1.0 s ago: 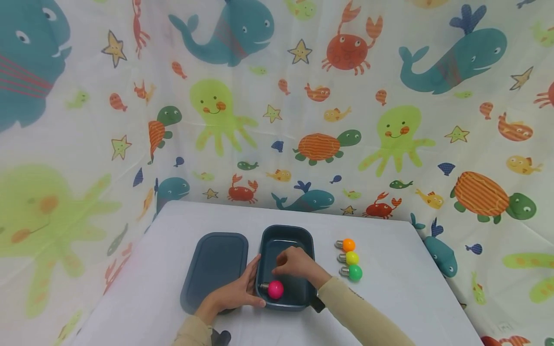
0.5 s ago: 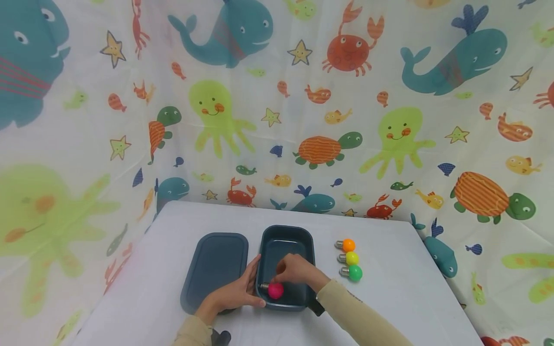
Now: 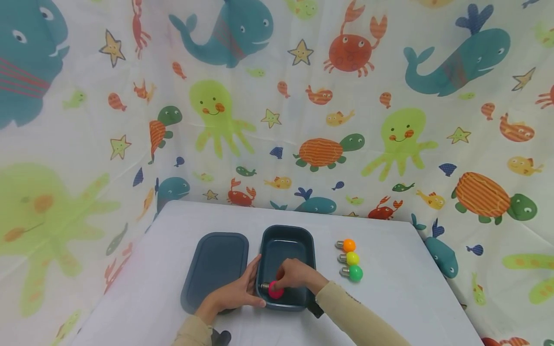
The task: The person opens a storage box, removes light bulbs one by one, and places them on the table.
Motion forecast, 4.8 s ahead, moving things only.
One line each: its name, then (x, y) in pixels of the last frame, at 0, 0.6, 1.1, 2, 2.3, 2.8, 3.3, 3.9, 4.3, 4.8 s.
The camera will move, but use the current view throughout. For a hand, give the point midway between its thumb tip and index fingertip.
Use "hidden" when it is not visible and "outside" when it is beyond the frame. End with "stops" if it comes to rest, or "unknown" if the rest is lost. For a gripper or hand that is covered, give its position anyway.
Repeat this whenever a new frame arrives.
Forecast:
pink light bulb: (274, 289) (274, 289) (274, 289) (289, 262) (302, 260) (318, 262) (332, 269) (350, 278) (356, 283) (358, 288)
right hand: (269, 287) (270, 289) (271, 288) (286, 262) (299, 259) (316, 260) (331, 267) (349, 276) (355, 280) (356, 286)

